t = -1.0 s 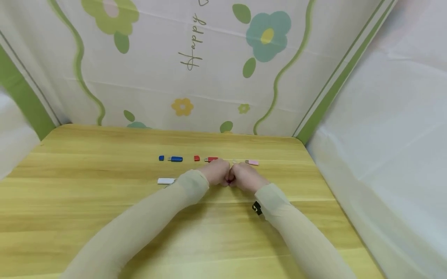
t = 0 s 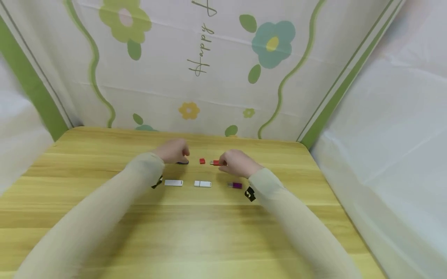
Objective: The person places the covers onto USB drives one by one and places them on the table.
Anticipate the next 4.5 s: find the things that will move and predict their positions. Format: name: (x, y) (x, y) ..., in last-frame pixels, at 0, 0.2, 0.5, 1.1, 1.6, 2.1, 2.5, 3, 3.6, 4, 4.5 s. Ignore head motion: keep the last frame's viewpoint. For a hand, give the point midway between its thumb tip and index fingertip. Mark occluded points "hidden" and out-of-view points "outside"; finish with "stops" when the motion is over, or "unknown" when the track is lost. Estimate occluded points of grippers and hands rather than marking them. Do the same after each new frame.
blue USB drive: (182, 163) (182, 163) (182, 163) (180, 161) (179, 163) (185, 163) (199, 168) (218, 189) (222, 210) (218, 219) (215, 221)
blue USB cap: (168, 160) (168, 160) (167, 160) (167, 161) (169, 162) (168, 162) (173, 169) (184, 189) (193, 214) (199, 219) (202, 222)
left hand: (187, 161) (174, 159) (167, 160) (167, 164) (167, 166) (167, 168) (173, 175) (183, 197) (192, 220) (198, 225) (202, 227)
right hand: (219, 170) (207, 166) (190, 160) (178, 164) (180, 166) (186, 168) (198, 174) (214, 195) (219, 214) (216, 224) (214, 227)

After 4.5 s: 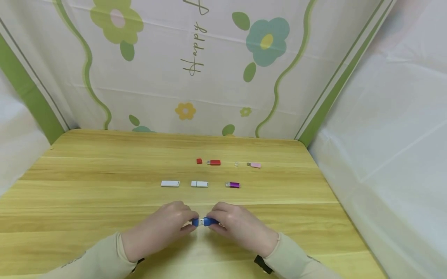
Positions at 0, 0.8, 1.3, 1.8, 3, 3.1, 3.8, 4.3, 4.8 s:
blue USB drive: (210, 222) (207, 218) (206, 215) (204, 208) (187, 187) (186, 185) (174, 163) stops
blue USB cap: (195, 222) (196, 219) (197, 215) (195, 208) (181, 188) (180, 186) (169, 164) stops
left hand: (195, 228) (197, 224) (197, 220) (197, 213) (181, 193) (179, 191) (170, 169) stops
right hand: (207, 227) (204, 224) (202, 220) (200, 212) (185, 192) (183, 190) (174, 168) stops

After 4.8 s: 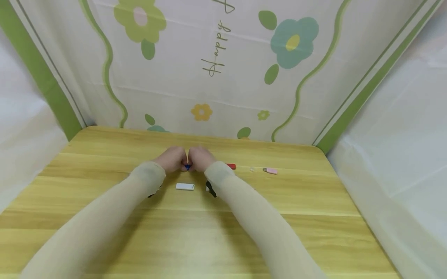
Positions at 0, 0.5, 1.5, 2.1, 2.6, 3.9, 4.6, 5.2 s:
red USB drive: (230, 166) (230, 166) (230, 166) (230, 166) (231, 166) (249, 176) (248, 207) (238, 219)
red USB cap: (216, 166) (216, 166) (216, 166) (216, 166) (220, 165) (219, 173) (224, 207) (225, 219)
left hand: (183, 171) (183, 171) (184, 171) (199, 164) (215, 167) (215, 180) (217, 212) (222, 224)
right hand: (190, 169) (191, 168) (190, 169) (221, 160) (228, 169) (247, 183) (244, 212) (235, 225)

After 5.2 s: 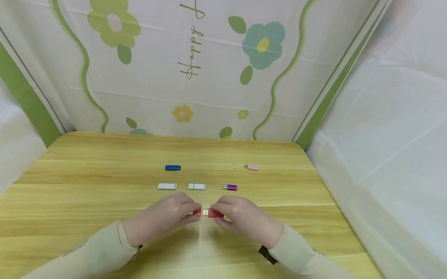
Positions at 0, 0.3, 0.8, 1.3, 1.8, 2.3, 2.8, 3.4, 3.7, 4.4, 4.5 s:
red USB drive: (214, 213) (212, 215) (209, 215) (208, 215) (208, 214) (207, 214) (206, 214) (203, 213) (204, 205) (210, 162) (210, 161)
red USB cap: (197, 212) (198, 214) (198, 214) (199, 215) (199, 214) (198, 214) (198, 214) (197, 214) (198, 205) (202, 162) (203, 161)
left hand: (199, 218) (201, 220) (202, 221) (200, 221) (201, 220) (201, 222) (199, 222) (199, 222) (201, 212) (205, 170) (205, 168)
right hand: (212, 219) (209, 221) (205, 222) (206, 220) (206, 219) (204, 221) (203, 220) (201, 219) (203, 209) (206, 169) (207, 167)

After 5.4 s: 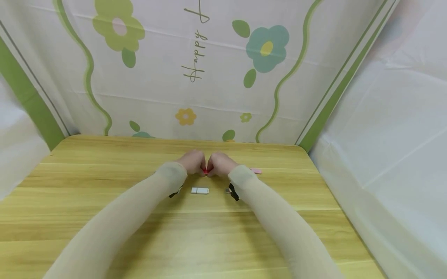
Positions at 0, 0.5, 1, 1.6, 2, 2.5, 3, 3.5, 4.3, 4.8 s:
pink USB drive: (256, 170) (256, 170) (256, 170) (256, 170) (256, 170) (258, 171) (257, 170) (256, 170) (259, 168) (250, 181)
clear USB cap: (237, 170) (237, 170) (237, 170) (237, 170) (237, 170) (237, 170) (241, 168) (242, 169) (235, 168) (210, 179)
left hand: (203, 176) (201, 175) (202, 175) (203, 175) (210, 168) (235, 169) (238, 171) (239, 171) (231, 173) (209, 185)
right hand: (207, 176) (207, 176) (207, 176) (211, 173) (238, 160) (253, 168) (253, 173) (253, 173) (256, 173) (247, 184)

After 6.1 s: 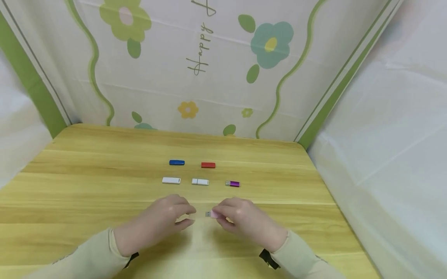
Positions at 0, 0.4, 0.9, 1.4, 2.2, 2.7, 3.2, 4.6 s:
pink USB drive: (214, 215) (207, 219) (202, 219) (199, 216) (200, 212) (205, 210) (218, 197) (244, 166)
clear USB cap: (193, 215) (192, 218) (190, 219) (191, 217) (194, 212) (200, 210) (214, 197) (242, 166)
left hand: (193, 220) (192, 221) (191, 222) (192, 220) (193, 218) (199, 216) (213, 202) (240, 168)
right hand: (213, 219) (205, 223) (200, 223) (197, 221) (199, 218) (204, 214) (216, 200) (243, 168)

